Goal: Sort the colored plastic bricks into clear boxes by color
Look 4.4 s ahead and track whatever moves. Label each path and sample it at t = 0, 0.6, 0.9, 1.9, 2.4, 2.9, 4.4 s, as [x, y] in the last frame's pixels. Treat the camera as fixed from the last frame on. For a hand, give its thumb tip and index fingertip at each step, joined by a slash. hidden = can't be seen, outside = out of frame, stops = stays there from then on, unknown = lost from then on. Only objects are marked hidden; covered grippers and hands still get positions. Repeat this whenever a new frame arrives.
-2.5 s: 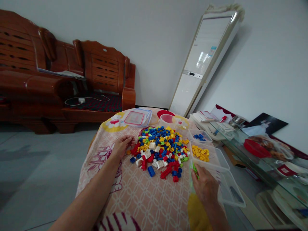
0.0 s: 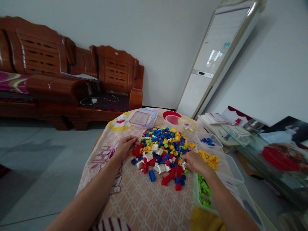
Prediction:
small white brick: [184, 165] [188, 155] hidden hidden hidden hidden hidden
right hand: [187, 164]/[185, 164] [189, 152]/[189, 151] [194, 140]/[194, 137] [184, 161]/[181, 161] [182, 158]/[182, 161] [194, 140]/[195, 137] [182, 162]/[180, 161]

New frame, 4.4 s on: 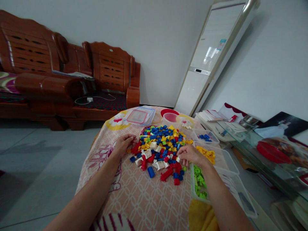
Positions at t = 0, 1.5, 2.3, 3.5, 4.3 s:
small white brick: hidden hidden hidden [173, 161] [174, 154]
right hand: [180, 158]/[178, 157] [176, 154]/[176, 154] [183, 145]/[181, 143] [176, 160]/[174, 162] [176, 156]/[177, 156]

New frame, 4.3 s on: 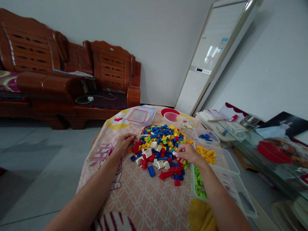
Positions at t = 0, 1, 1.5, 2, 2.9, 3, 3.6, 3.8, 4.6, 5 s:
white rectangular brick: [167, 165] [167, 165] [167, 165] [177, 158] hidden hidden hidden hidden hidden hidden
flat white brick: hidden hidden hidden [163, 161] [163, 160] [163, 160] [172, 155] [178, 156] hidden hidden
right hand: [177, 156]/[178, 156] [172, 160]/[167, 158] [167, 163]/[166, 160] [180, 158]/[177, 158] [166, 162]/[165, 161] [165, 163]/[165, 162] [171, 157]/[170, 155] [177, 154]/[177, 153] [172, 165]/[173, 165] [171, 167]/[173, 166]

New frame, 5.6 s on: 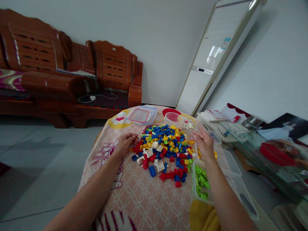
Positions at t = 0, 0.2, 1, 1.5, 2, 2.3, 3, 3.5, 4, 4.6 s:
tiny white brick: hidden hidden [167, 162] [172, 159] hidden hidden hidden hidden hidden hidden
wide white brick: [160, 166] [160, 166] [160, 166] [160, 166] [160, 166] [160, 166] [168, 160] [183, 137] hidden hidden
right hand: [192, 136]/[194, 130] [187, 140]/[186, 137] [168, 166]/[169, 168] [174, 158]/[174, 156] [185, 141]/[184, 140] [161, 164]/[161, 163] [170, 161]/[163, 157] [186, 140]/[187, 135] [172, 149]/[169, 143] [168, 159]/[168, 163]

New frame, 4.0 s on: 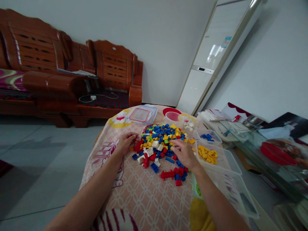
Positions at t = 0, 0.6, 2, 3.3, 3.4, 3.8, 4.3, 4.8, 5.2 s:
small white brick: hidden [162, 162] [179, 144] hidden hidden hidden hidden hidden hidden
right hand: [173, 148]/[169, 142] [168, 158]/[168, 162] [180, 145]/[179, 143] [171, 167]/[171, 169] [172, 166]/[171, 168] [177, 152]/[176, 155] [179, 144]/[177, 145] [165, 159]/[165, 158] [168, 157]/[164, 155]

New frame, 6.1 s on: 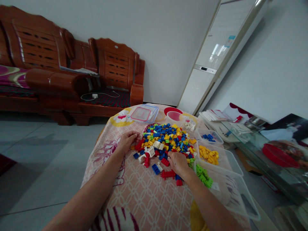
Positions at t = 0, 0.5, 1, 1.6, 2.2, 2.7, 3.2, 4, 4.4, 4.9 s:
right hand: [169, 158]/[169, 159] [173, 158]/[172, 160] [193, 138]/[192, 133] [165, 158]/[165, 162] [160, 166]/[156, 163] [159, 164]/[156, 164] [163, 159]/[161, 162] [190, 140]/[189, 135] [162, 163]/[161, 166] [159, 163]/[160, 166]

